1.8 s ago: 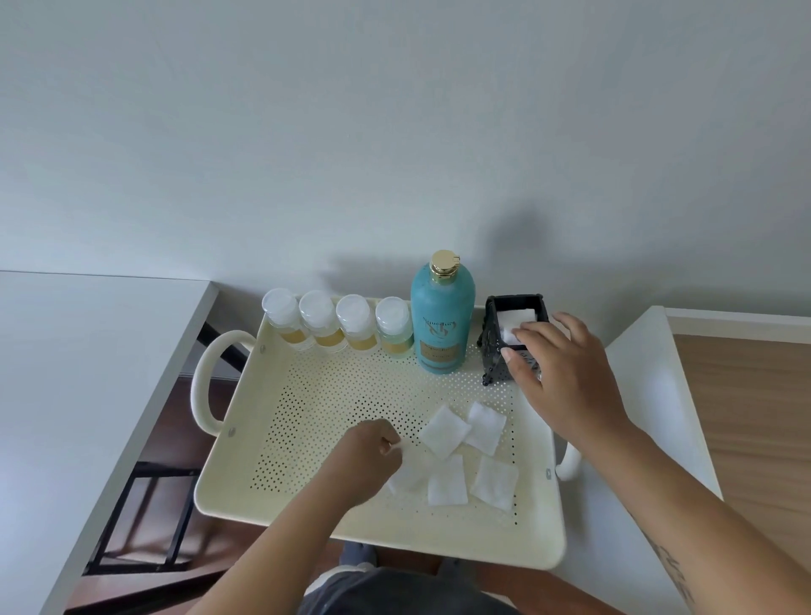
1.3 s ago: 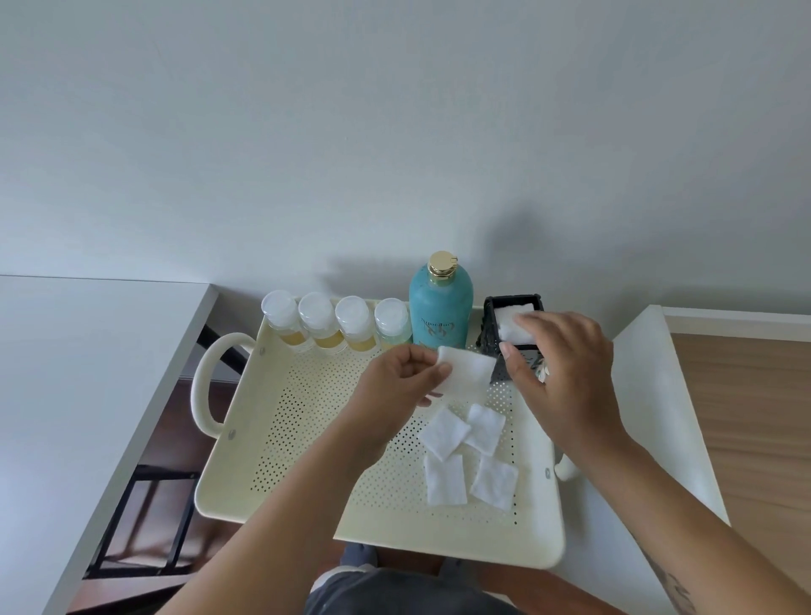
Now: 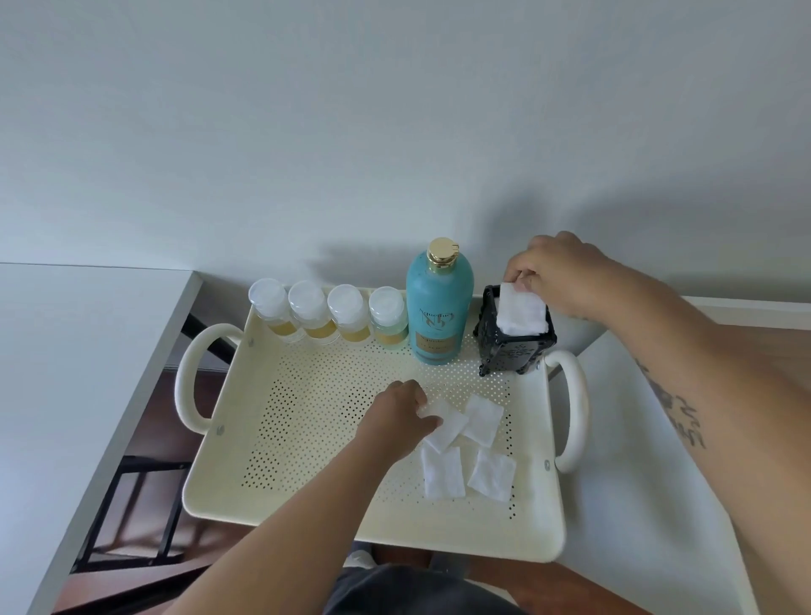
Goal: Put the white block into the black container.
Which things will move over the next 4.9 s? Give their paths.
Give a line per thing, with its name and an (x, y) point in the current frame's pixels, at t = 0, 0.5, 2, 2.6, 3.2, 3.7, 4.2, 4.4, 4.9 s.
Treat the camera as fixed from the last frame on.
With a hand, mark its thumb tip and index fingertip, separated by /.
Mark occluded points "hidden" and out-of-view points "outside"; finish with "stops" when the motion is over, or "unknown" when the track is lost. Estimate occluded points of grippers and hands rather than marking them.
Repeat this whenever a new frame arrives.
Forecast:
white square cotton pad: (444, 425) (443, 425) (444, 368) (488, 344) (516, 303) stops
white square cotton pad: (442, 472) (442, 472) (442, 472) (442, 472) (442, 472) (446, 438) (443, 402) (450, 375) (488, 350)
left hand: (438, 416)/(422, 400) (425, 415)/(427, 411) (433, 375)/(432, 375) (470, 357)/(469, 352) (431, 423)/(426, 410) (429, 434)/(431, 416) (422, 404)/(420, 403) (427, 381)/(421, 382) (463, 345)/(464, 347)
right hand: (520, 276)/(504, 283) (531, 323)/(520, 320) (512, 345)/(513, 331) (511, 339)/(510, 340) (536, 292)/(534, 298) (520, 332)/(519, 315) (509, 345)/(509, 331) (507, 347)/(510, 334) (509, 339)/(508, 330)

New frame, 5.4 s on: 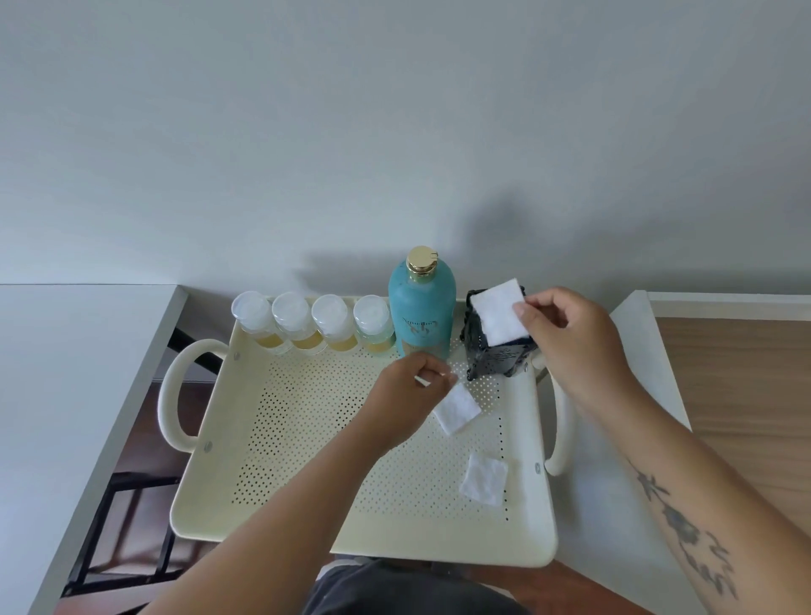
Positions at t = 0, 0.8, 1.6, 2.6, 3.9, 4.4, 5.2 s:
white square cotton pad: (456, 408) (457, 407) (445, 402) (475, 361) (501, 314) (499, 317) (501, 305)
white square cotton pad: (484, 478) (484, 478) (484, 478) (484, 478) (484, 478) (468, 455) (493, 364)
left hand: (453, 373)/(449, 372) (444, 399)/(438, 388) (429, 401)/(428, 394) (461, 366)/(460, 363) (478, 460)/(477, 440) (464, 443)/(461, 437) (480, 351)/(483, 349)
right hand: (519, 303)/(518, 306) (502, 344)/(498, 324) (490, 354)/(493, 336) (488, 362)/(486, 363) (496, 350)/(493, 334) (491, 355)/(493, 338) (505, 354)/(509, 343)

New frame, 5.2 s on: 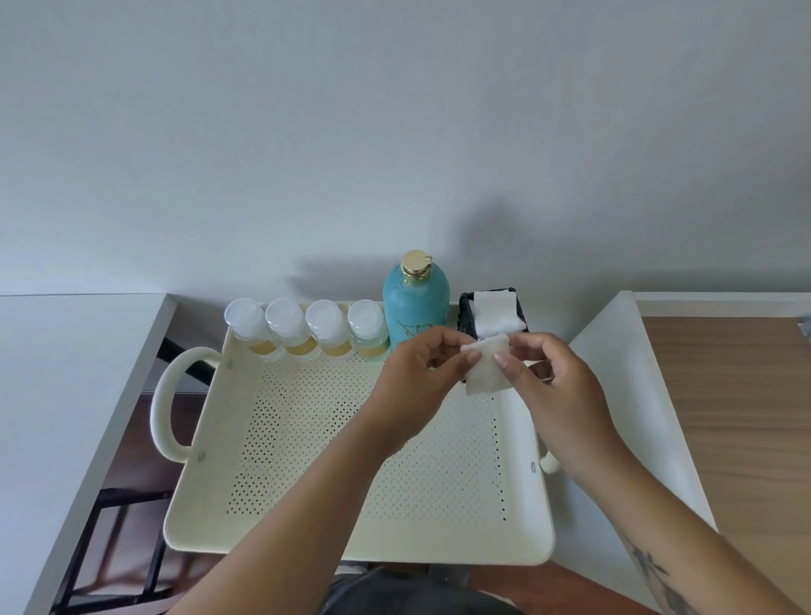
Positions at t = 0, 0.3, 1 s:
white square cotton pad: (488, 364) (497, 329) (488, 314)
left hand: (475, 351)/(477, 350) (454, 361)/(450, 358) (371, 416)/(340, 378)
right hand: (499, 354)/(503, 343) (520, 316)/(516, 317) (503, 328)/(504, 301)

